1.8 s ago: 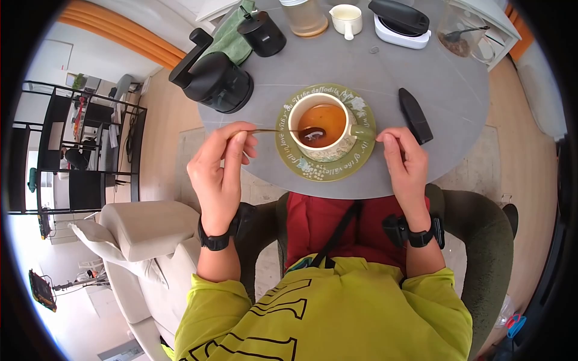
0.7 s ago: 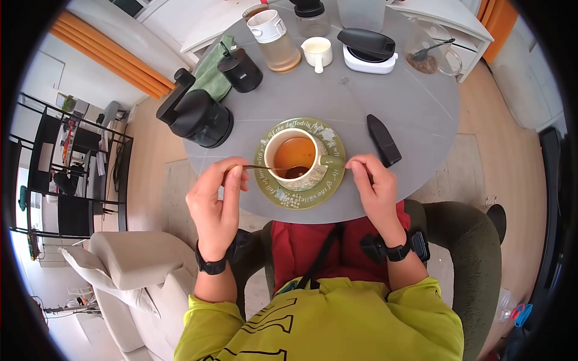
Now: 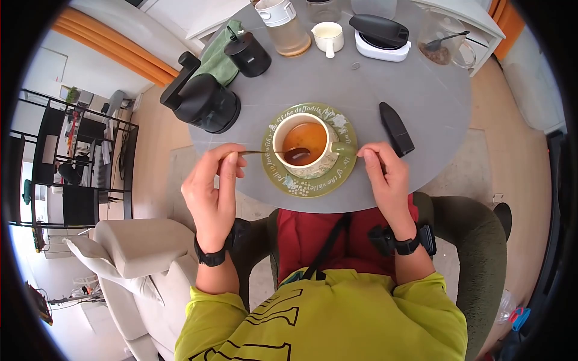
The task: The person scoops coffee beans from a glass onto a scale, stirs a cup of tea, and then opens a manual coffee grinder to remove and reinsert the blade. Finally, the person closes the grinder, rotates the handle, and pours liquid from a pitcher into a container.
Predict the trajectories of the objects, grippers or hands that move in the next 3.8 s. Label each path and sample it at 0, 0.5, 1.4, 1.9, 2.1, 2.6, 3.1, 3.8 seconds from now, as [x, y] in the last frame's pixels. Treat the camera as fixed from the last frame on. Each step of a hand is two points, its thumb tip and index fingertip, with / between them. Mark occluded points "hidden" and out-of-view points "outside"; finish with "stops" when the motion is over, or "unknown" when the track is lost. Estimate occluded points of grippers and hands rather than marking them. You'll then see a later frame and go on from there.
long gold spoon: [268, 152] [284, 132] [281, 138] [268, 161] [280, 149] [259, 143] [277, 133] [256, 156]
left hand: [229, 154]/[237, 147] [249, 137]/[258, 131] [246, 145]/[253, 137] [237, 166]/[243, 158] [250, 153]/[256, 145] [232, 152]/[237, 142] [246, 142]/[251, 135] [218, 179]/[218, 174]

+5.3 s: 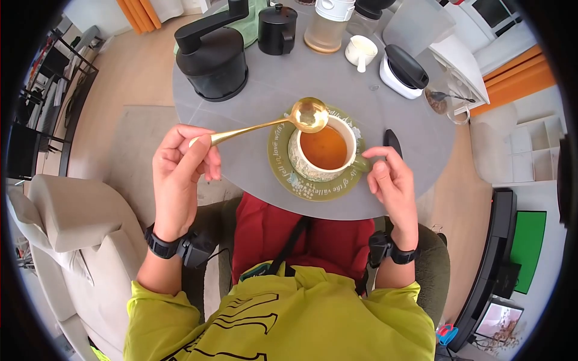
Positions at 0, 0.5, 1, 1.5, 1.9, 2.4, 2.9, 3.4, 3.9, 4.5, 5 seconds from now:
long gold spoon: [260, 127] [252, 115] [248, 109] [254, 110] [251, 109] [253, 111] [255, 113] [256, 114] [255, 111] [246, 108] [253, 114]
floral teacup with green handle: [324, 149] [323, 148] [333, 150] [368, 169] [363, 156] [364, 149] [370, 150] [368, 158] [365, 154] [345, 137] [329, 148]
left hand: [203, 136]/[211, 137] [198, 130]/[204, 130] [192, 126]/[198, 127] [194, 125]/[200, 128] [194, 127]/[199, 128] [193, 127]/[198, 129] [195, 127]/[200, 129] [195, 128]/[200, 129] [194, 126]/[200, 128] [186, 124]/[193, 124] [188, 127]/[196, 126]
right hand: [372, 161]/[365, 159] [354, 163]/[356, 169] [376, 162]/[373, 172] [425, 197]/[415, 192] [429, 181]/[412, 188] [421, 169]/[411, 180] [431, 171]/[413, 183] [426, 184]/[411, 191] [424, 182]/[409, 187] [392, 154]/[385, 167] [369, 160]/[360, 171]

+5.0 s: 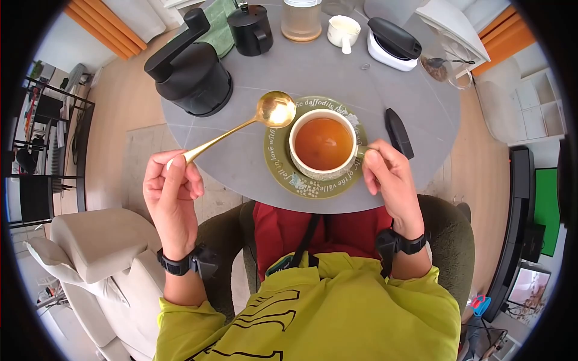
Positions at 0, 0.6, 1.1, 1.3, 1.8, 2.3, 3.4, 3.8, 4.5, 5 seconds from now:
long gold spoon: [231, 133] [251, 130] [270, 116] [282, 112] [315, 99] [278, 124] [281, 84] stops
floral teacup with green handle: [323, 144] [319, 144] [314, 142] [313, 100] stops
green saucer with lettering: [315, 149] [315, 149] [315, 149] [315, 149] [315, 149] [315, 149] [315, 149] [313, 130] [312, 117] [310, 99]
left hand: [176, 157]/[184, 153] [203, 153]/[208, 148] [232, 135]/[235, 130] [249, 131]/[249, 126] [265, 137]/[261, 131] [254, 136]/[251, 124] [309, 212]/[314, 198] [300, 188]/[309, 190] [301, 161]/[314, 162] [288, 134]/[301, 137]
right hand: [367, 150]/[361, 162] [365, 149]/[359, 161] [361, 154]/[364, 149] [373, 163]/[381, 154] [308, 289]/[313, 283] [341, 267]/[347, 263] outside unknown

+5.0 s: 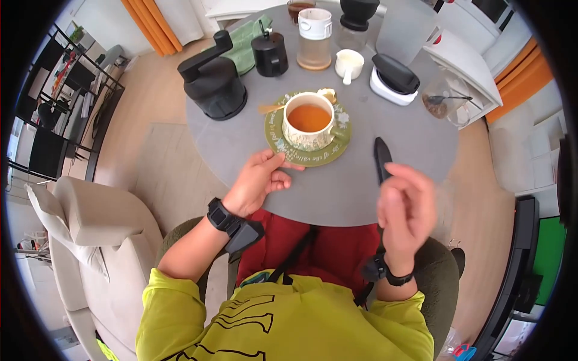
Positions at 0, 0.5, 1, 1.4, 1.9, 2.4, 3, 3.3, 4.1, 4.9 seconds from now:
small white pitcher: [349, 64] [349, 64] [349, 64] [349, 64] [346, 71] [352, 8] [322, 3] [315, 7] [354, 16] [344, 77]
left hand: [281, 153]/[292, 158] [268, 214]/[258, 234] [257, 209]/[239, 225] [251, 205]/[236, 225] unknown
right hand: [387, 192]/[391, 167] [358, 166]/[359, 164] [370, 118]/[372, 124] [348, 81]/[344, 94] [351, 80]/[345, 85] [362, 18]/[358, 29] [333, 17]/[346, 19] [329, 23]/[341, 23] [367, 30]/[363, 43] [358, 88]/[351, 97]

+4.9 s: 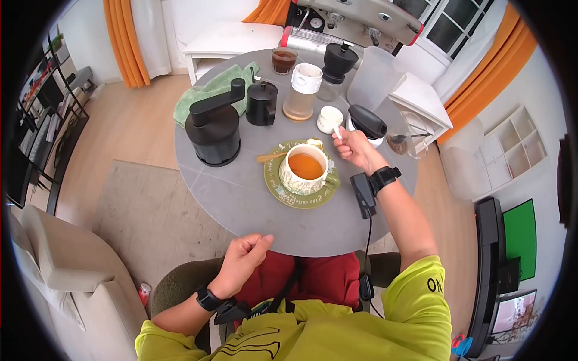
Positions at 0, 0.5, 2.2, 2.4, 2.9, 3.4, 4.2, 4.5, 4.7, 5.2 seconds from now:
black grinder crank handle: [364, 199] [364, 199] hidden hidden [330, 44] [328, 43] [333, 44] [337, 47] [338, 46] [356, 46]
right hand: [340, 128]/[334, 137] [361, 143]/[369, 153] [355, 45]/[347, 38] [354, 44]/[344, 40] [333, 34]/[329, 35] [332, 34]/[324, 35] [348, 36]/[330, 34] [350, 40]/[335, 37] [348, 39]/[336, 36] [369, 49]/[357, 38]

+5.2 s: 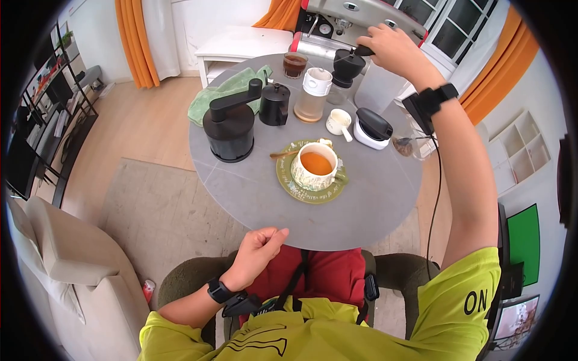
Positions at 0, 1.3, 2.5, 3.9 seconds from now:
black grinder crank handle: [363, 51] [365, 190] [368, 196] [368, 196]
right hand: [375, 54]/[364, 43] [361, 192]/[370, 183] [390, 196]/[390, 192] [390, 199]/[389, 193]

